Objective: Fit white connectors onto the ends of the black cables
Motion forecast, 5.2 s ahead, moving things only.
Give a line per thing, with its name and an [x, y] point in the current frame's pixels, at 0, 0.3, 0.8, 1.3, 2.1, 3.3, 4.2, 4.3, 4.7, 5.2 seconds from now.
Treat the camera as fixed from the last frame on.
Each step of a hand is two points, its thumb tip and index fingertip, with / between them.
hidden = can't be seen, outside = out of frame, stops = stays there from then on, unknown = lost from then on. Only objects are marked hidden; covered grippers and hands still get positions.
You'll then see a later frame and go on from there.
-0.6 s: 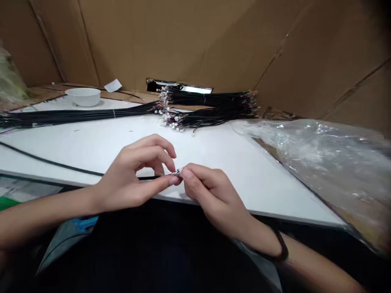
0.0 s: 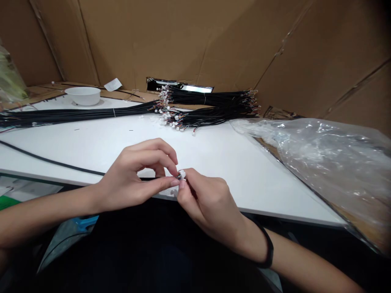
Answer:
black cable: [79, 168] [79, 168] [79, 168] [78, 167] [52, 164] hidden [234, 74] [220, 92] [217, 99] [222, 81]
small white connector: [182, 173] [182, 173] [182, 176] [182, 177] [180, 183] hidden hidden hidden hidden hidden
left hand: [178, 180]/[174, 180] [179, 180]/[175, 181] [179, 185]/[177, 187] [182, 187]/[180, 188] [182, 189]/[184, 181] unknown
right hand: [184, 180]/[181, 193] [184, 178]/[180, 193] [184, 181]/[186, 198] [186, 182]/[194, 200] [179, 173]/[193, 202] [185, 184]/[165, 207] [180, 193]/[168, 212] stops

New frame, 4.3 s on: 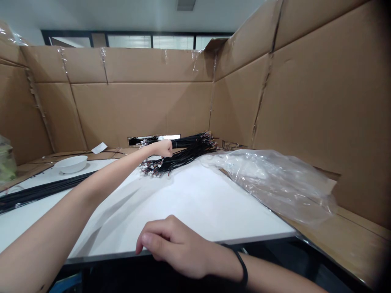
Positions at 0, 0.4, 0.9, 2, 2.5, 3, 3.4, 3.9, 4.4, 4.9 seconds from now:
black cable: hidden hidden hidden hidden hidden hidden hidden [62, 182] [53, 175] [12, 167]
left hand: [176, 154]/[177, 150] [176, 155]/[176, 151] [176, 156]/[176, 153] [171, 150]/[172, 147] [105, 157]/[106, 155] [84, 181]/[85, 179] [83, 180]/[83, 178] [51, 177]/[55, 173] [20, 174]/[21, 174] outside
right hand: [141, 237]/[136, 259] [140, 238]/[136, 259] [140, 239]/[137, 260] [140, 239]/[137, 261] [138, 235]/[136, 259] [136, 235]/[137, 260] [136, 236]/[137, 262] [136, 234]/[137, 262] [132, 235]/[138, 262] [133, 236]/[138, 262]

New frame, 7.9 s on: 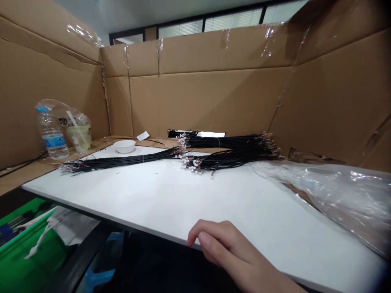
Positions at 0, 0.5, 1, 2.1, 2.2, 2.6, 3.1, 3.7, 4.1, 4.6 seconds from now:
black cable: hidden hidden hidden [162, 193] [169, 199] [180, 203] [122, 187] stops
right hand: [193, 230]/[192, 257] [189, 223]/[194, 239] [184, 165]/[181, 167] [174, 160]/[172, 162] [177, 159]/[175, 162] [203, 182]/[193, 182] [218, 208]/[208, 206] [220, 216]/[205, 211] [221, 218]/[206, 208] [222, 214]/[212, 208]

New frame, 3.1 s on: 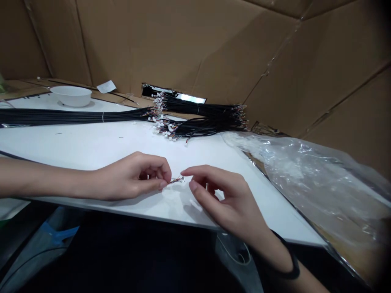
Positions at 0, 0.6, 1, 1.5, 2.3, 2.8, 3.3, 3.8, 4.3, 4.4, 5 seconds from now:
black cable: [24, 159] [25, 161] [12, 159] [19, 160] [19, 160] [16, 160] [19, 157] [27, 161] stops
right hand: [191, 181]/[180, 179] [192, 190]/[175, 185] [192, 193]/[177, 183] [195, 189]/[184, 182] [193, 193]/[179, 177] [194, 193]/[179, 176] [196, 191]/[180, 177] [195, 194]/[179, 177] stops

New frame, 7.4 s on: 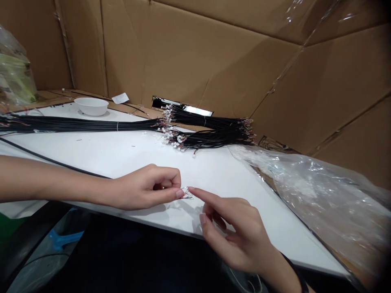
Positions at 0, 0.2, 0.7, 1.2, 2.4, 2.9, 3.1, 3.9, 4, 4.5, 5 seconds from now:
black cable: [67, 167] [67, 166] [65, 166] [66, 166] [66, 166] [65, 166] [66, 166] [87, 171] [88, 172] [86, 172] [80, 171]
left hand: [187, 194]/[171, 197] [187, 198]/[171, 199] [186, 195]/[170, 197] [185, 204]/[176, 192] [182, 193]/[181, 199] [182, 192]/[177, 197] [182, 198]/[179, 202] [179, 210]/[172, 209] [178, 209]/[172, 209] [179, 210]/[178, 213] [181, 213]/[175, 213]
right hand: [206, 212]/[189, 190] [207, 212]/[190, 192] [211, 215]/[193, 198] [208, 213]/[192, 193] [209, 210]/[193, 190] [209, 214]/[190, 196] [208, 211]/[191, 193] [194, 211]/[192, 205] [195, 211]/[193, 206] [199, 205]/[193, 209] [193, 215]/[193, 210]

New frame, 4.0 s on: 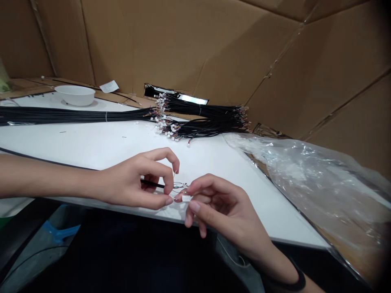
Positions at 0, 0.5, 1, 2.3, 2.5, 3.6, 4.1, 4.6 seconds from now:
black cable: [64, 164] [62, 165] [54, 164] [32, 157] [31, 157] [40, 160] [36, 159] [37, 159]
small white connector: [186, 199] [189, 199] [188, 203] [179, 203] [178, 201] [174, 197] [178, 196] [178, 195]
left hand: [170, 199]/[163, 200] [171, 200]/[170, 203] [173, 202]/[167, 203] [175, 203]/[167, 205] [174, 203]/[168, 205] [174, 199]/[166, 202] [175, 188]/[174, 180] [176, 191]/[174, 188]
right hand: [187, 200]/[185, 195] [191, 194]/[185, 198] [185, 204]/[185, 199] [177, 203]/[173, 200] [176, 202]/[172, 200] [174, 199]/[167, 200] [177, 196]/[170, 195] [173, 198]/[170, 194]

